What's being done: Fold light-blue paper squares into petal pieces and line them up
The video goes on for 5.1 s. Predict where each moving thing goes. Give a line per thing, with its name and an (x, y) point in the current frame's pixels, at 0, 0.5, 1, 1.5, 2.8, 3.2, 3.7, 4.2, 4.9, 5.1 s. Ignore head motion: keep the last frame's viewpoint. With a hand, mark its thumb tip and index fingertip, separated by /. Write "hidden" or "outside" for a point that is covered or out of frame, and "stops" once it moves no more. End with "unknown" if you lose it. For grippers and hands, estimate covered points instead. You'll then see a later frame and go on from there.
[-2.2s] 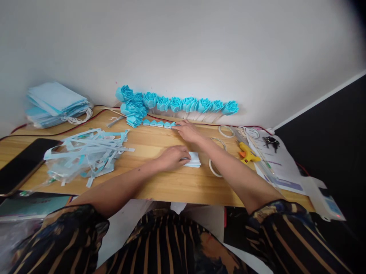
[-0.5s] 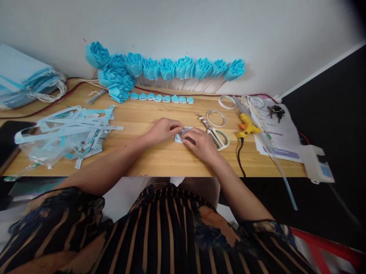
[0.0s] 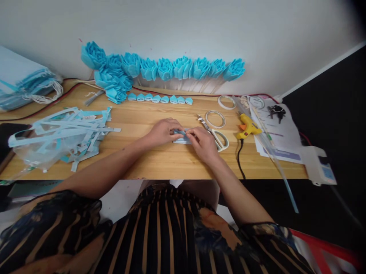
light-blue paper square: (181, 133) (183, 123) (176, 113) (179, 113) (169, 113) (170, 113) (168, 114) (169, 113) (172, 113) (173, 112)
left hand: (184, 135)/(184, 134) (180, 116)/(174, 119) (173, 108)/(171, 112) (180, 121)/(179, 121) (176, 114)/(177, 113) (176, 118)/(177, 113) (175, 117)/(175, 111) (176, 119)/(176, 112) (177, 118)/(176, 111) (175, 116)/(175, 109)
right hand: (187, 134)/(185, 136) (191, 124)/(186, 120) (183, 107)/(183, 112) (188, 108)/(187, 112) (179, 119)/(178, 118) (180, 119)/(179, 110) (179, 120)/(177, 114) (179, 119)/(178, 120) (181, 117)/(182, 107) (182, 116)/(183, 105)

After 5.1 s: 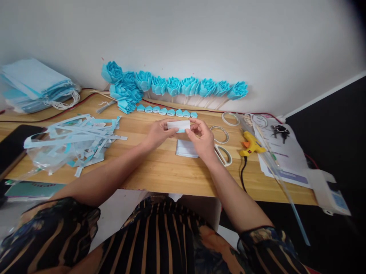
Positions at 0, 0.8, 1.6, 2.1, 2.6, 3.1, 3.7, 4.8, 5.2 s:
left hand: (180, 130)/(180, 123) (183, 128)/(181, 133) (180, 125)/(177, 131) (180, 125)/(175, 132) (182, 128)/(177, 136) (180, 125)/(177, 132) (182, 129)/(178, 136) (183, 129)/(179, 136) (183, 128)/(177, 133)
right hand: (187, 130)/(188, 120) (184, 131)/(186, 118) (186, 130)/(187, 117) (185, 133)/(180, 130) (185, 131)/(184, 131) (185, 135)/(179, 128) (184, 132)/(181, 133) (185, 130)/(184, 131) (184, 130)/(186, 133)

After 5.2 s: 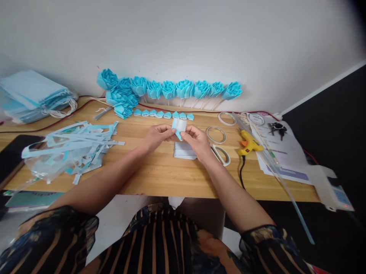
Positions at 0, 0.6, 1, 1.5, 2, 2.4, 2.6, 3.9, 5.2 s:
light-blue paper square: (179, 128) (180, 131) (181, 138) (178, 138) (177, 137) (177, 137) (176, 136) (183, 130) (180, 133)
left hand: (178, 131)/(174, 135) (178, 130)/(175, 136) (180, 136)/(176, 143) (178, 132)/(174, 140) stops

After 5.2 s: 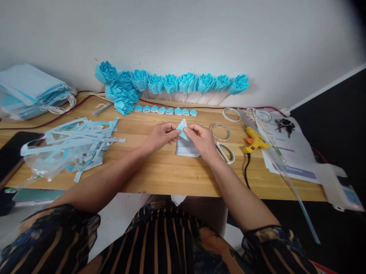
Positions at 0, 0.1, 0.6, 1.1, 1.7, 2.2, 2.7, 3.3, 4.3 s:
right hand: (184, 128)/(186, 135) (188, 125)/(187, 134) (183, 130)/(186, 135) (184, 129)/(186, 135) (184, 128)/(186, 134) (188, 126)/(187, 127) (183, 130)/(183, 131) (184, 128)/(184, 127) (186, 127)/(187, 132)

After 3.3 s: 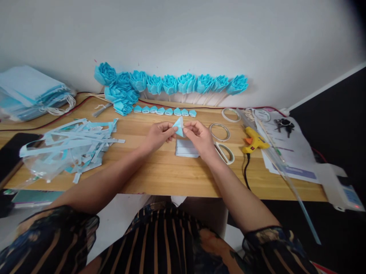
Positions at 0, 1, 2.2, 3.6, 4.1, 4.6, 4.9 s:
light-blue paper square: (179, 127) (184, 127) (179, 125) (180, 126) (181, 130) (182, 135) (181, 134)
left hand: (180, 128)/(175, 134) (180, 128)/(176, 133) (179, 126)/(174, 133) (183, 130)/(176, 136) (186, 135)/(177, 139) stops
right hand: (183, 129)/(183, 127) (185, 128)/(186, 132) (183, 134)/(180, 130) (181, 131)/(182, 133) (181, 131)/(184, 135) (182, 130)/(183, 132) (184, 130)/(183, 131)

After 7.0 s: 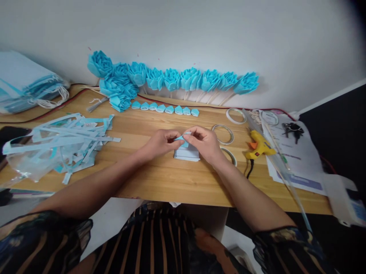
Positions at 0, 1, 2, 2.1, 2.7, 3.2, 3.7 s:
light-blue paper square: (183, 140) (183, 137) (180, 133) (180, 133) (182, 135) stops
left hand: (184, 142)/(177, 146) (186, 139)/(177, 144) (185, 133)/(176, 139) (185, 134)/(177, 139) (186, 137)/(177, 141) (186, 135)/(177, 140) (185, 130)/(177, 141)
right hand: (183, 136)/(183, 136) (190, 135)/(178, 133) (188, 132)/(183, 136) stops

